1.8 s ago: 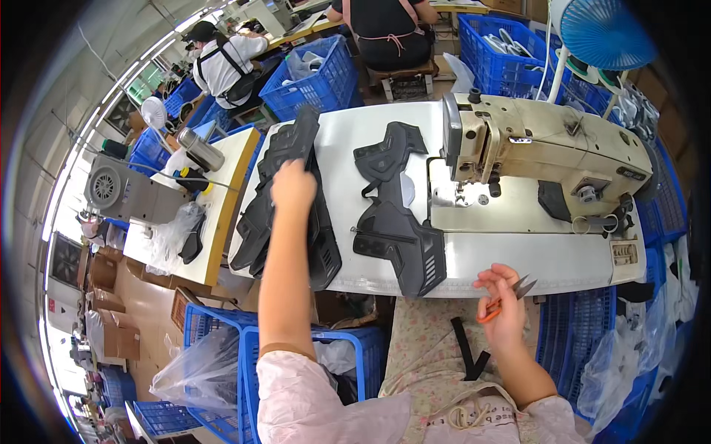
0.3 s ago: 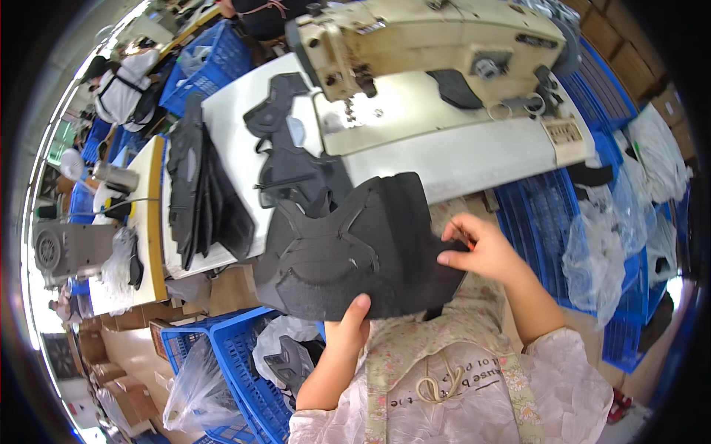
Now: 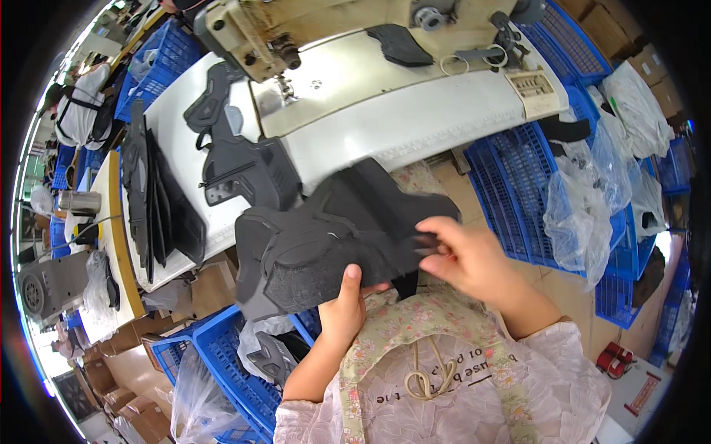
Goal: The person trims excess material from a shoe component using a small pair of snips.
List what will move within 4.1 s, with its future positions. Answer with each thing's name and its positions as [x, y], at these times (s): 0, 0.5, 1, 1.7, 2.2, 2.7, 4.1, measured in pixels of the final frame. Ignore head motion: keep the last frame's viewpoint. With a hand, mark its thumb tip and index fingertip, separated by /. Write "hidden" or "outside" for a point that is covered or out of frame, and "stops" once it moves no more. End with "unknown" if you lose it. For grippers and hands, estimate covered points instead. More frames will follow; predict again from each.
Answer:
black shoe upper with felt heel patch: [339, 239] [352, 235] [352, 234] [362, 231] stops
small orange-handled snips: [431, 243] [430, 264] [426, 260] [420, 255] [415, 252] stops
left hand: [355, 267]/[353, 245] [367, 260]/[371, 247] [368, 259]/[381, 248] [374, 260]/[384, 248] [378, 260]/[388, 248] [381, 263]/[392, 251] [382, 268]/[388, 253]
right hand: [420, 263]/[425, 230] [439, 279]/[439, 250] [435, 275]/[433, 248] [433, 269]/[427, 246] [427, 268]/[422, 243] [430, 266]/[421, 239] [419, 264]/[414, 242]

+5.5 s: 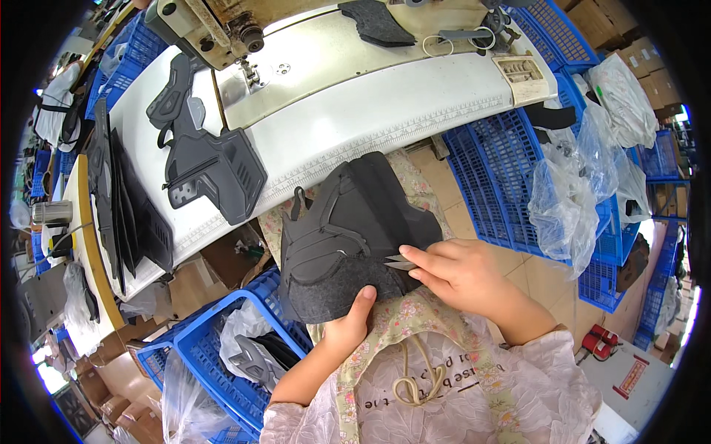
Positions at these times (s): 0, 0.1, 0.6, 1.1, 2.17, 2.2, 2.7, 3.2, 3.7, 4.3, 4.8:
left hand: [367, 288]/[364, 266] [370, 288]/[365, 265] [372, 290]/[368, 266] [376, 291]/[370, 266] [378, 290]/[374, 267] [378, 290]/[374, 267] [379, 289]/[377, 266] [384, 290]/[380, 267] stops

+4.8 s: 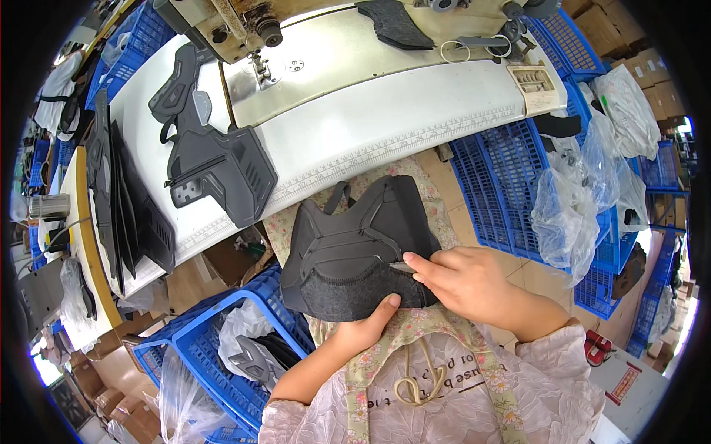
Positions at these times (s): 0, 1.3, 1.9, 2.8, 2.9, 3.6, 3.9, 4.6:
black shoe upper with felt heel patch: [360, 249] [361, 249] [361, 252] [342, 249] [344, 250] [362, 271] [375, 287] [371, 278]
small orange-handled snips: [404, 266] [405, 266] [405, 268] [403, 281] [403, 282] [407, 306] [409, 309] [407, 304]
left hand: [394, 297]/[393, 271] [399, 299]/[397, 275] [401, 301]/[399, 275] [361, 301]/[349, 255] [365, 304]/[354, 257] [380, 324]/[380, 286] [387, 326]/[388, 290] [391, 318]/[392, 290]
right hand: [428, 280]/[410, 259] [432, 278]/[410, 258] [434, 279]/[411, 260] [417, 290]/[412, 263] [418, 290]/[409, 265] [435, 309]/[407, 297] [442, 311]/[413, 304] [432, 311]/[412, 296]

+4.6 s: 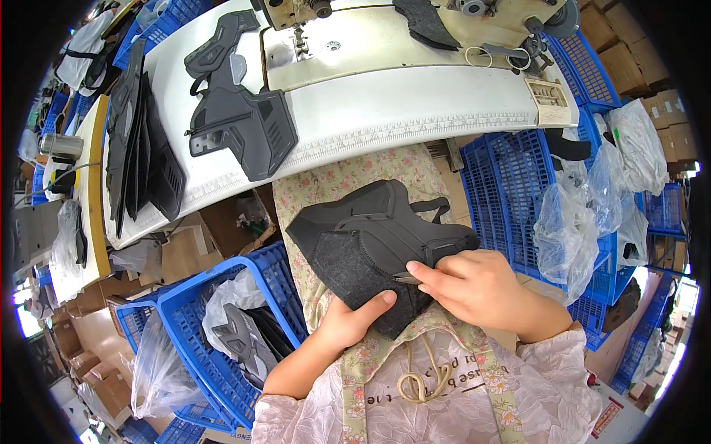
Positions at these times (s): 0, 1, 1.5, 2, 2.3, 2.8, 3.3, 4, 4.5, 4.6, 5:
black shoe upper with felt heel patch: [375, 251] [372, 245] [372, 241] [366, 237] [363, 234] [364, 240] [358, 236] [352, 235] stops
small orange-handled snips: [410, 277] [403, 267] [405, 269] [404, 264] [400, 265] [404, 264] [399, 264] [398, 257] stops
left hand: [391, 294]/[395, 266] [396, 291]/[395, 261] [391, 294]/[396, 261] [380, 280]/[395, 255] [380, 280]/[396, 256] [373, 275]/[385, 245] [376, 277]/[389, 248] [378, 272]/[387, 247] [380, 274]/[389, 251] stops
right hand: [433, 290]/[416, 268] [426, 283]/[408, 260] [431, 284]/[408, 261] [426, 280]/[409, 255] [433, 283]/[405, 256] [430, 281]/[409, 258] [423, 280]/[404, 256] [424, 275]/[403, 249] [420, 276]/[401, 250] [419, 276]/[400, 250] [424, 278]/[397, 250]

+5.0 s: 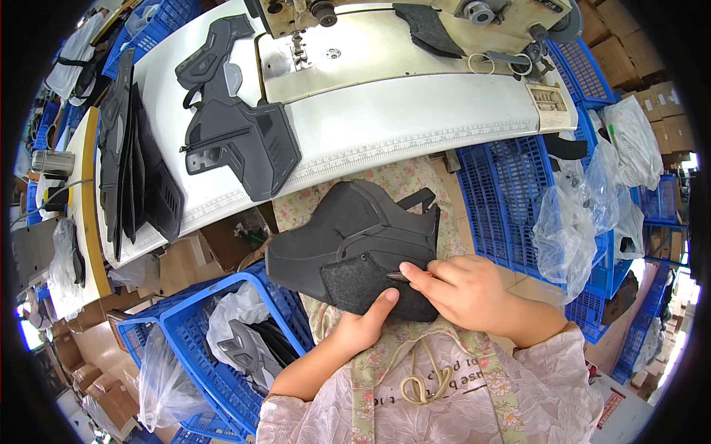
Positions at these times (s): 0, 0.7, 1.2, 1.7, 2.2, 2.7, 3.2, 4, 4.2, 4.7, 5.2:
black shoe upper with felt heel patch: [360, 251] [355, 250] [352, 251] [349, 251] [350, 249] [350, 252] [348, 251] [348, 252] [350, 253] [344, 246] [360, 252]
small orange-handled snips: [403, 276] [411, 274] [404, 273] [404, 271] [408, 270] [401, 267] [402, 266] [398, 265] [399, 265] [410, 266] [419, 266]
left hand: [392, 291]/[402, 268] [379, 292]/[382, 260] [380, 289]/[394, 263] [384, 289]/[397, 268] [382, 292]/[395, 266] [387, 295]/[398, 269] [389, 293]/[399, 269] [389, 295]/[400, 271] [389, 295]/[399, 271] [385, 297]/[394, 267] [392, 311]/[403, 271]
right hand: [433, 292]/[407, 269] [429, 289]/[416, 266] [423, 289]/[410, 267] [422, 286]/[409, 264] [424, 285]/[414, 261] [418, 284]/[408, 259] [418, 283]/[408, 257] [415, 283]/[405, 258] [416, 282]/[405, 259] [424, 278]/[414, 254] [439, 272]/[421, 252]

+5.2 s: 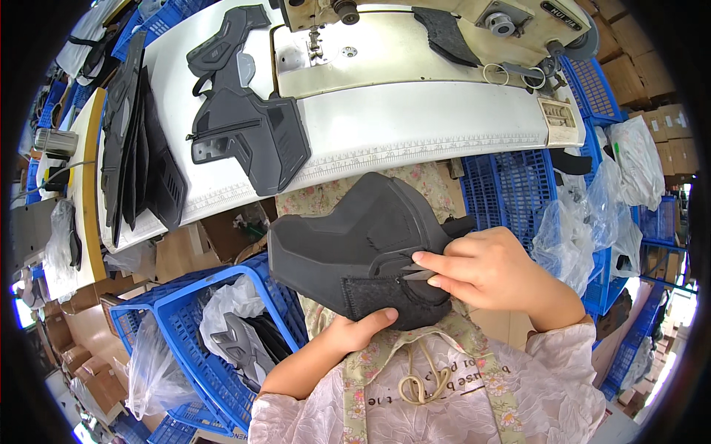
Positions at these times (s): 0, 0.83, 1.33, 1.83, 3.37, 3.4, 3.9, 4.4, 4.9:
small orange-handled snips: [422, 272] [416, 277] [420, 276] [413, 276] [408, 277] [407, 277] [406, 277] [402, 278] [410, 275]
right hand: [441, 279]/[425, 258] [449, 282]/[419, 271] [448, 280]/[424, 270] [444, 283]/[413, 270] [442, 284]/[408, 273] [443, 284]/[407, 274] [439, 287]/[408, 272] [437, 287]/[403, 273] [442, 285]/[413, 267]

